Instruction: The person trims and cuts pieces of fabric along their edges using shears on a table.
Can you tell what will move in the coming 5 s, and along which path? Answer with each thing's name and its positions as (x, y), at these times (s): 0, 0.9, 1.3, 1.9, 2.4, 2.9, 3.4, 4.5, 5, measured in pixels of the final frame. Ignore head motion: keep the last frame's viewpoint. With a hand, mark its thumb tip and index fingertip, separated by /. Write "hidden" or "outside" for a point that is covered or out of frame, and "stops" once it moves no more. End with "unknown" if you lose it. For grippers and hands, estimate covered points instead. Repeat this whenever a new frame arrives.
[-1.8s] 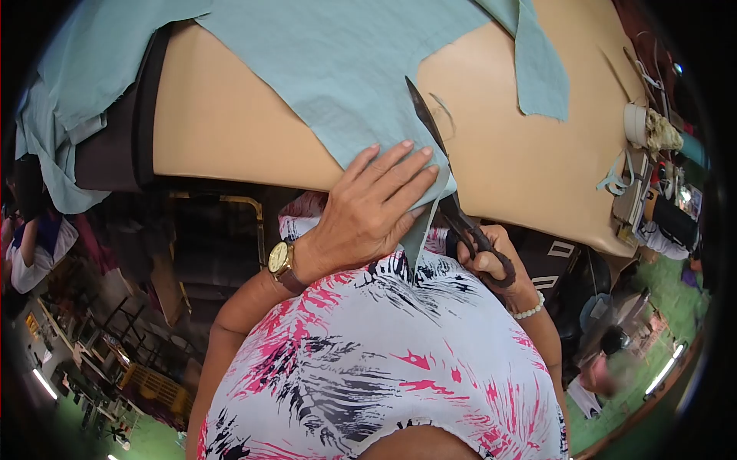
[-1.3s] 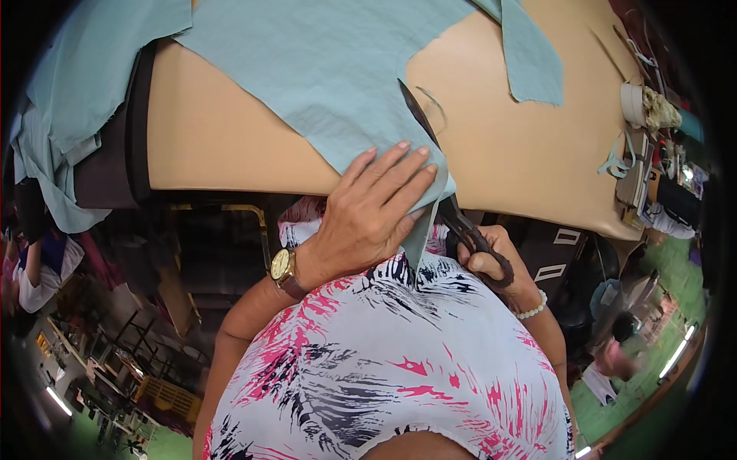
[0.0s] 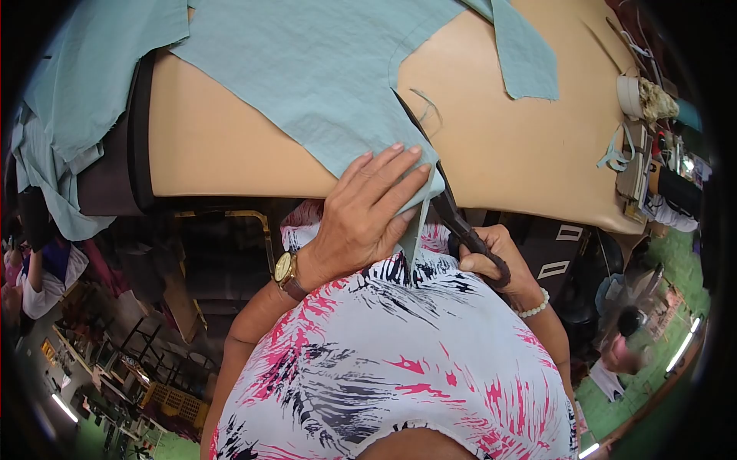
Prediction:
large black tailor's shears: (443, 199) (447, 197) (448, 199) (447, 203) (448, 207) (486, 215) (500, 202) stops
light blue fabric panel: (320, 48) (331, 49) (333, 48) (338, 52) (347, 54) (366, 51) (398, 44) (412, 49) (405, 53)
left hand: (406, 210)/(423, 169) (422, 218)/(443, 180) (423, 217)/(446, 180) (424, 217)/(448, 181) (428, 219)/(452, 182) (422, 108)/(427, 44) (473, 179)/(482, 116) (515, 4)/(510, 5) (574, 1)/outside
right hand: (454, 265)/(469, 266) (460, 254)/(462, 262) (458, 255)/(461, 261) (452, 256)/(460, 266) (449, 259)/(456, 267) (480, 249)/(489, 262) (500, 262)/(504, 271) (508, 256)/(506, 271) (512, 260)/(502, 272)

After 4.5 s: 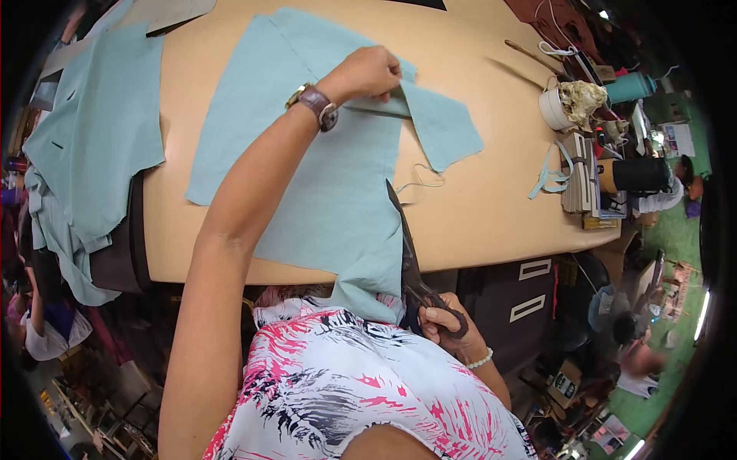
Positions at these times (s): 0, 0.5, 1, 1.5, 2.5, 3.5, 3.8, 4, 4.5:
large black tailor's shears: (410, 269) (411, 271) (410, 270) (414, 278) (411, 276) (423, 280) (443, 276) (438, 266) (429, 270)
light blue fabric panel: (317, 155) (321, 156) (306, 163) (296, 187) (297, 149) (296, 176) (295, 185) stops
left hand: (392, 83)/(393, 83) (457, 45)/(479, 22) (270, 85)/(246, 60) (312, 117)/(335, 93) (422, 38)/(398, 35) (397, 273)/(384, 259) (399, 278)/(393, 270) (396, 279)/(390, 273) (393, 283)/(389, 279)
right hand: (425, 311)/(431, 324) (427, 313)/(428, 325) (424, 313)/(430, 326) (429, 318)/(439, 331) (429, 323)/(435, 333) (454, 333)/(442, 333) (477, 323)/(474, 321) (478, 307)/(475, 310) (475, 307)/(462, 319)

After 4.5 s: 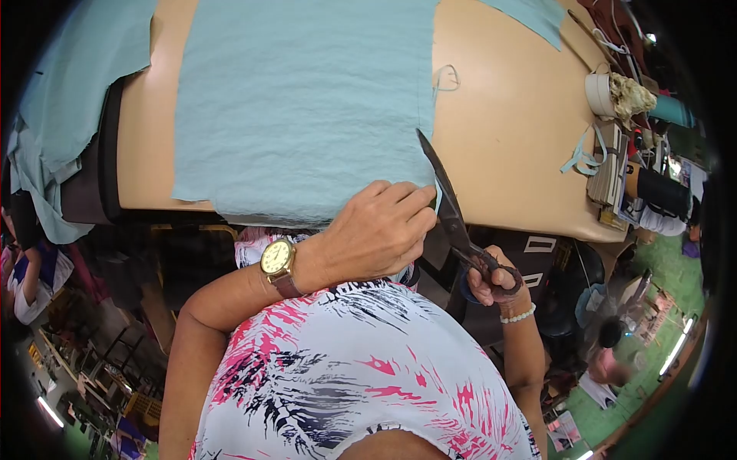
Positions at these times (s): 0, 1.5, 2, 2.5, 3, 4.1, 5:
large black tailor's shears: (453, 222) (444, 234) (440, 239) (434, 248) (427, 252) (427, 229) (425, 233)
left hand: (415, 230)/(412, 224) (393, 185)/(379, 118) unknown
right hand: (499, 275)/(477, 284) (456, 291)/(468, 297) (447, 294)/(461, 300) (436, 297)/(454, 304) (426, 299)/(446, 308) (435, 287)/(424, 290) (421, 298)/(420, 296)

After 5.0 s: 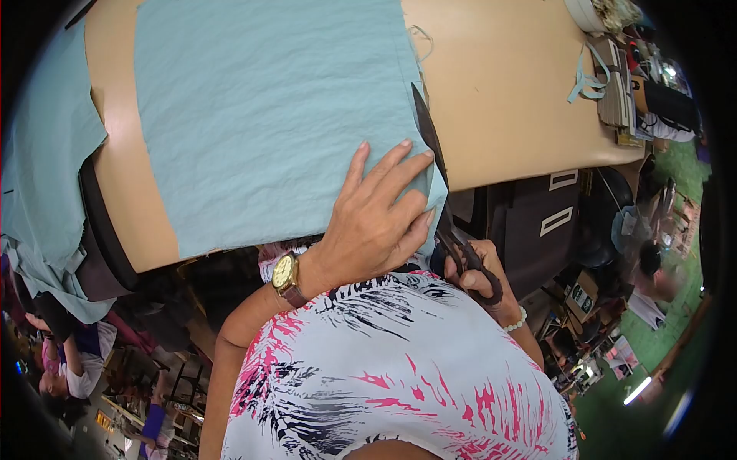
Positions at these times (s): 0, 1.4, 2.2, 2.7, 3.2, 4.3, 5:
large black tailor's shears: (442, 209) (442, 216) (440, 197) (436, 190) (436, 195) (435, 167) (436, 175)
right hand: (453, 281)/(452, 275) (441, 274)/(449, 276) (440, 269)/(441, 267) (430, 254)/(431, 259) (423, 255)/(431, 262) (419, 234)/(414, 226) (414, 240)/(419, 241)

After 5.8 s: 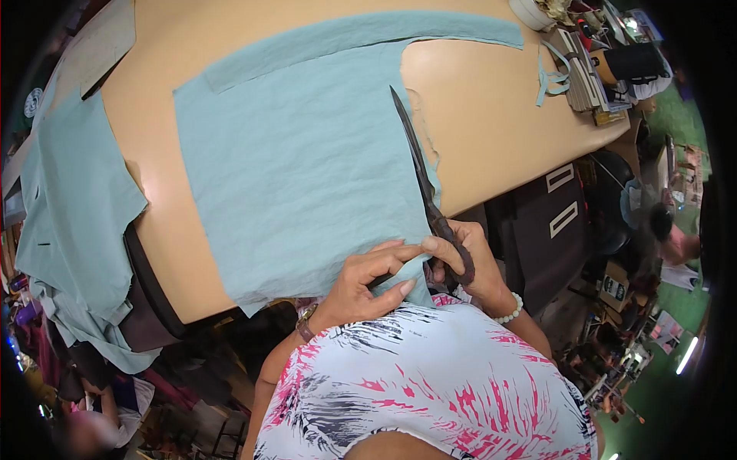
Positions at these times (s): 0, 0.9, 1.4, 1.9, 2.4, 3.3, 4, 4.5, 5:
large black tailor's shears: (427, 193) (428, 186) (428, 179) (425, 176) (427, 179) (429, 176) (416, 188) stops
light blue fabric panel: (297, 155) (296, 155) (295, 155) (295, 153) (294, 155) (296, 151) (295, 168) (294, 182) hidden
left hand: (408, 285)/(401, 284) (409, 290)/(403, 290) (408, 290)/(399, 293) (407, 293)/(400, 293) (374, 212)/(379, 201) (322, 90)/(301, 40) unknown
right hand: (420, 241)/(427, 254) (426, 230)/(440, 245) (428, 225)/(444, 241) (427, 221)/(441, 235) (429, 224)/(443, 238) (447, 225)/(459, 233) (447, 234)/(457, 243) (434, 241)/(453, 254) (432, 242)/(451, 254)

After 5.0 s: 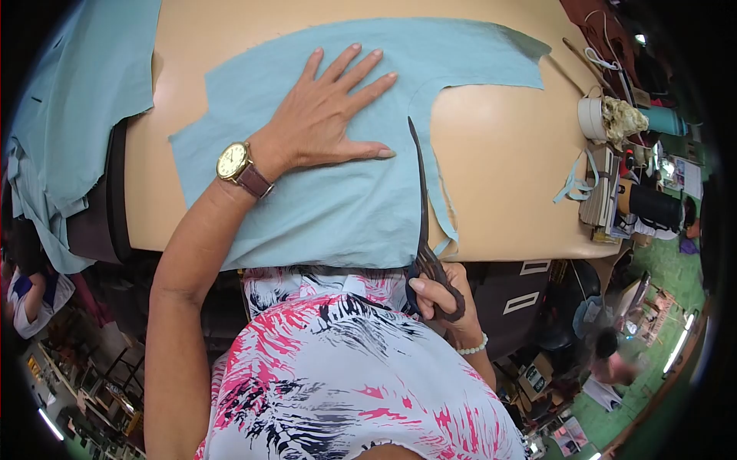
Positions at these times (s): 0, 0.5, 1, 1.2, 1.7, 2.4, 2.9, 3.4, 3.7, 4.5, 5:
large black tailor's shears: (424, 228) (420, 224) (416, 234) (415, 234) (412, 230) (406, 234) (404, 221) (412, 242) (420, 250) stops
light blue fabric panel: hidden hidden hidden hidden (314, 182) (312, 186) (308, 195) (314, 198) stops
right hand: (414, 281)/(425, 298) (409, 277)/(415, 292) (403, 287)/(412, 302) (405, 282)/(412, 300) (398, 278)/(407, 297) (390, 282)/(395, 298) (415, 268)/(400, 285) (426, 298)/(406, 305) (437, 308)/(422, 310) (437, 303)/(426, 304) (437, 298)/(428, 305)

